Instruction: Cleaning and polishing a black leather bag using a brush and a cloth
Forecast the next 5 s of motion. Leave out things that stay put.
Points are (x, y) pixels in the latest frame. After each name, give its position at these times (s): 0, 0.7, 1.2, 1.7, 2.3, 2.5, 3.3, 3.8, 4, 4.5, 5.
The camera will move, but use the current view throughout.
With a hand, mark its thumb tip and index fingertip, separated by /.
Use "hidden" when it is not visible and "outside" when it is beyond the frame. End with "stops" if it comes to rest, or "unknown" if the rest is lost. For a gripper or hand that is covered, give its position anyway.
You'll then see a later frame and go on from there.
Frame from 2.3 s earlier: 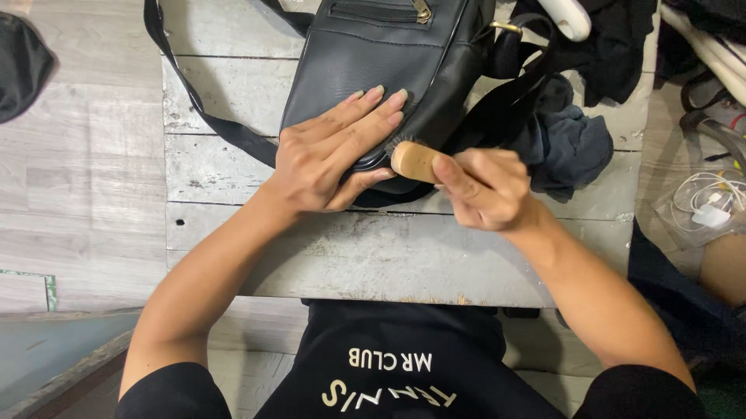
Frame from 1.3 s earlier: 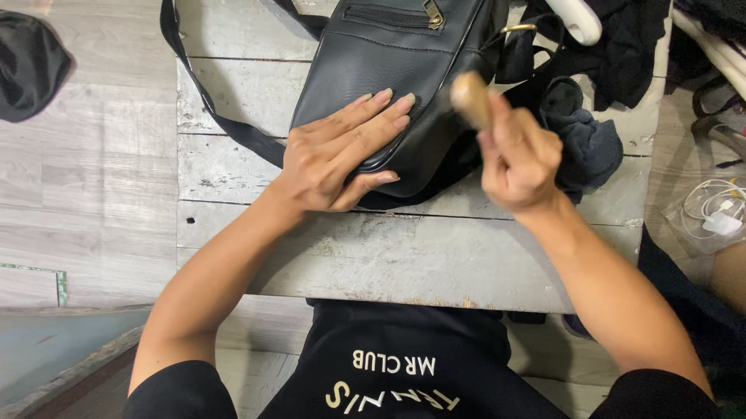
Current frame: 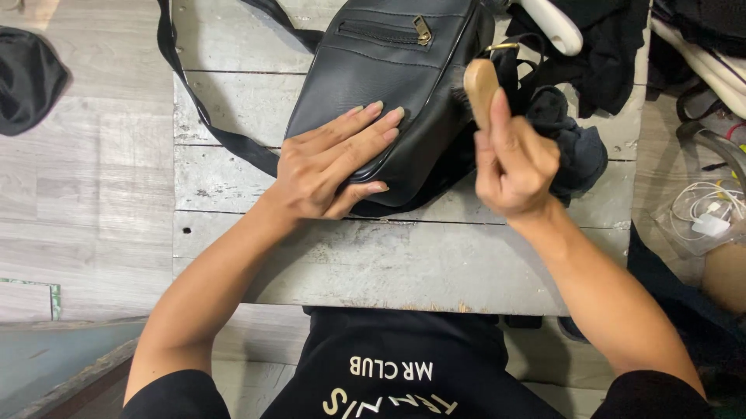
black leather shoulder bag: (387, 87) (383, 87) (379, 84) (382, 84) (382, 83) (381, 84) (387, 87) (388, 86) (389, 85) (389, 83) (354, 62)
wooden bristle brush: (487, 107) (467, 124) (438, 167) (437, 166) (442, 156) (454, 133) (440, 156) (444, 154) (424, 187) (484, 111) (496, 177)
left hand: (381, 185)/(392, 130) (378, 182)/(389, 127) (371, 182)/(382, 126) (378, 182)/(387, 128) (376, 182)/(387, 127) (375, 181)/(386, 125) (387, 189)/(395, 136) (384, 188)/(392, 135) (381, 188)/(392, 132) (383, 187)/(393, 131) (396, 164)/(389, 120)
right hand: (486, 130)/(500, 98) (471, 153)/(481, 122) (448, 168)/(446, 158) (446, 177)/(446, 162) (448, 180)/(452, 148) (466, 152)/(471, 123) (449, 178)/(452, 153) (456, 172)/(456, 145) (432, 202)/(431, 180) (489, 134)/(502, 100) (518, 201)/(508, 164)

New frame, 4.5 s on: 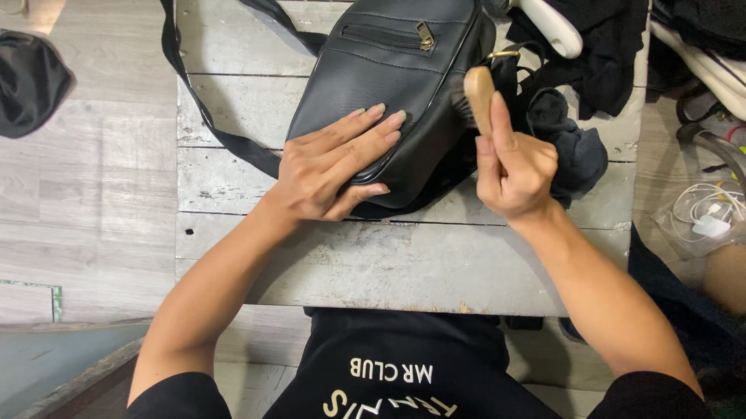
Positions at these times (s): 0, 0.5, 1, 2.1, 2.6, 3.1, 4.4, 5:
black leather shoulder bag: (389, 86) (355, 66) (356, 72) (353, 69) (353, 87) (344, 90) (375, 79) (369, 78)
wooden bristle brush: (484, 113) (496, 178) (498, 219) hidden (495, 214) (495, 214) (495, 214) (504, 210)
blue-grey cloth: (567, 147) (567, 147) (567, 147) (384, 121) (402, 99) hidden (555, 159) (555, 159)
left hand: (384, 188)/(394, 133) (396, 166)/(390, 122) (412, 166)/(399, 118) (349, 136)/(353, 100) (350, 137)/(356, 103) (360, 139)/(366, 92) (432, 161)/(414, 125) (416, 154)/(408, 117)
right hand: (489, 136)/(501, 102) (518, 201)/(508, 165) (498, 230)/(507, 212) (394, 124)/(400, 97) (415, 99)/(420, 82) unknown

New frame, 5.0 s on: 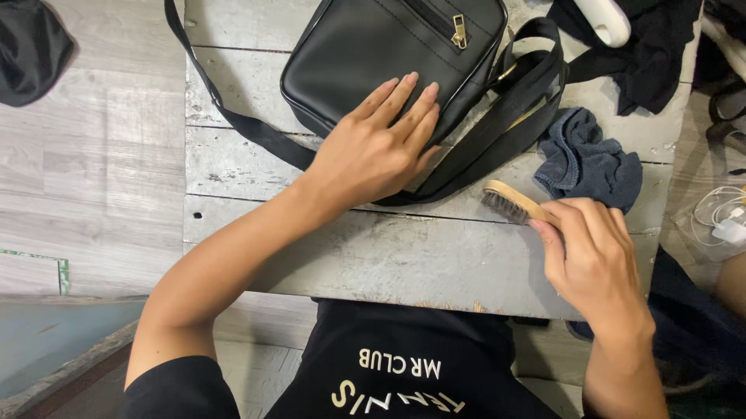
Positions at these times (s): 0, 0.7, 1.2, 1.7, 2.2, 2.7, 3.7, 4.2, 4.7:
black leather shoulder bag: (394, 61) (368, 41) (362, 29) (362, 27) (362, 29) (419, 49) (427, 61) (441, 61) (441, 61)
wooden bristle brush: (530, 212) (546, 167) (441, 210) (535, 162) (517, 141) (508, 171) (506, 202) (530, 196) (552, 204)
left hand: (440, 147)/(434, 106) (380, 135)/(364, 107) (370, 110)/(361, 95) (456, 151)/(405, 134) (402, 146)/(385, 141) (404, 182)/(382, 187) (440, 176)/(393, 109) (419, 159)/(412, 121) (419, 152)/(416, 97)
right hand: (541, 219)/(545, 214) (518, 176)/(559, 179) (432, 245)/(447, 237) (478, 183)/(510, 208) (475, 152)/(508, 182) (461, 152)/(515, 160) (477, 155)/(513, 178) (495, 149)/(533, 179) (479, 157)/(537, 163)

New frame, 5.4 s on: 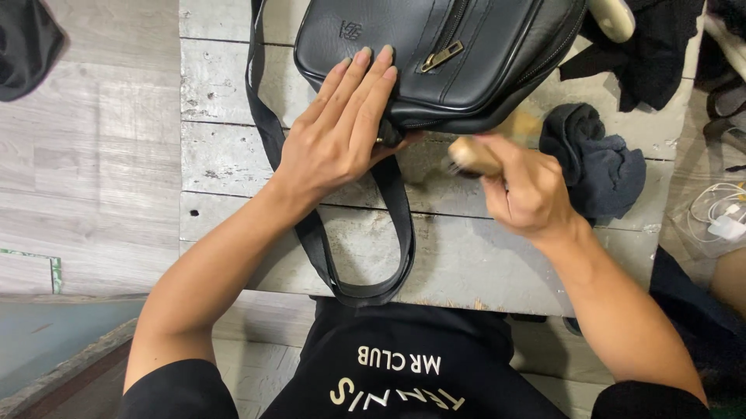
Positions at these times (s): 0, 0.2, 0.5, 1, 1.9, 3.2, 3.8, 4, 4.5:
black leather shoulder bag: (434, 49) (435, 47) (437, 50) (437, 46) (439, 65) (439, 48) stops
wooden bristle brush: (480, 159) (483, 195) (444, 185) (458, 188) (516, 133) (532, 128) (504, 137) (504, 135) (479, 147)
left hand: (420, 132)/(392, 71) (425, 138)/(394, 73) (420, 144)/(399, 82) (428, 142)/(398, 81) (429, 142)/(405, 79) (423, 143)/(402, 85) (417, 147)/(406, 89) (423, 146)/(406, 86) (402, 129)/(403, 87)
right hand: (487, 162)/(485, 136) (479, 189)/(478, 143) (448, 168)/(428, 164) (433, 193)/(471, 161) (517, 142)/(517, 121) (517, 140)/(553, 115) (501, 137)/(520, 126) (512, 130)/(539, 126) (487, 147)/(505, 130)

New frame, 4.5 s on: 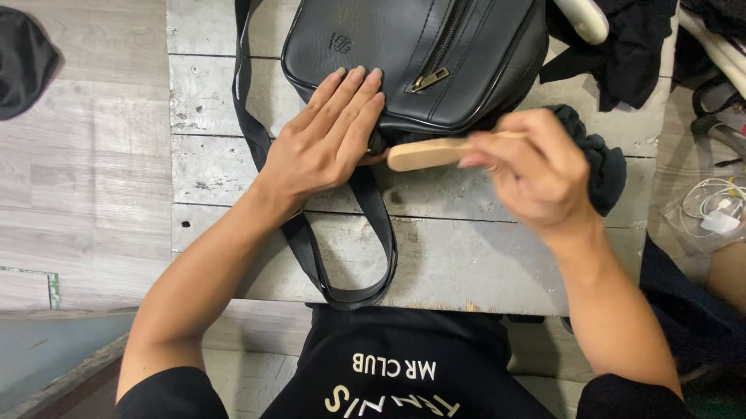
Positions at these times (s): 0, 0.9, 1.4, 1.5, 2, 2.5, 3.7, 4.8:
black leather shoulder bag: (414, 58) (412, 64) (410, 60) (409, 57) (414, 65) (416, 61) (403, 77) (371, 75)
wooden bristle brush: (457, 151) (460, 156) (495, 142) (534, 123) (454, 163) (476, 149) (482, 162) (484, 147)
left hand: (380, 137)/(380, 97) (394, 148)/(380, 98) (398, 151)/(376, 96) (399, 146)/(373, 93) (392, 153)/(382, 106) (380, 146)/(382, 106) (374, 164)/(366, 119) (411, 166)/(399, 138)
right hand: (465, 151)/(481, 134) (472, 157)/(486, 137) (504, 144)/(518, 130) (535, 129)/(553, 120) (462, 169)/(484, 152) (480, 153)/(500, 133) (495, 161)/(503, 139) (497, 160)/(501, 129)

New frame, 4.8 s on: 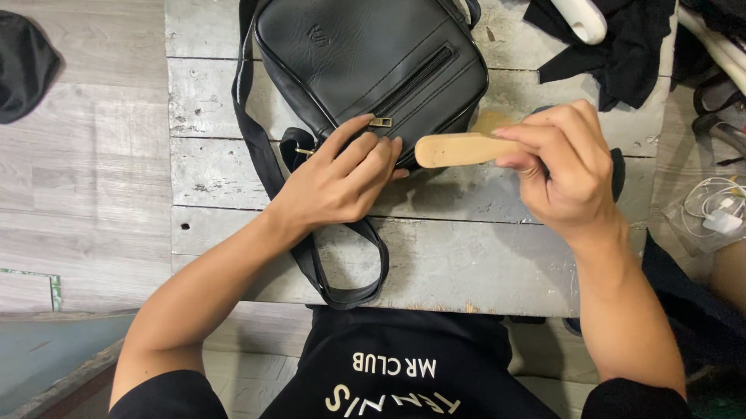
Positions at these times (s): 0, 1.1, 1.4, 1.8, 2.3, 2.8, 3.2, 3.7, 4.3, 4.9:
black leather shoulder bag: (371, 76) (375, 73) (375, 70) (374, 70) (373, 70) (367, 66) (364, 67) (364, 68) (366, 68) (347, 56)
wooden bristle brush: (484, 148) (458, 151) (464, 142) (484, 128) (421, 175) (453, 142) (424, 162) (444, 139) (406, 173) (493, 110)
left hand: (410, 167)/(399, 139) (387, 170)/(382, 143) (387, 163)/(380, 138) (372, 153)/(367, 125) (370, 148)/(366, 120) (359, 142)/(357, 116) (343, 136)/(345, 109) (343, 142)/(349, 115) (358, 141)/(359, 119) (371, 145)/(362, 127)
right hand: (497, 161)/(501, 130) (466, 159)/(469, 136) (471, 155)/(475, 130) (473, 160)/(486, 152) (428, 178)/(447, 184) (442, 162)/(460, 166) (431, 168)/(447, 164) (441, 165)/(458, 162) (418, 184)/(442, 183) (480, 126)/(498, 141)

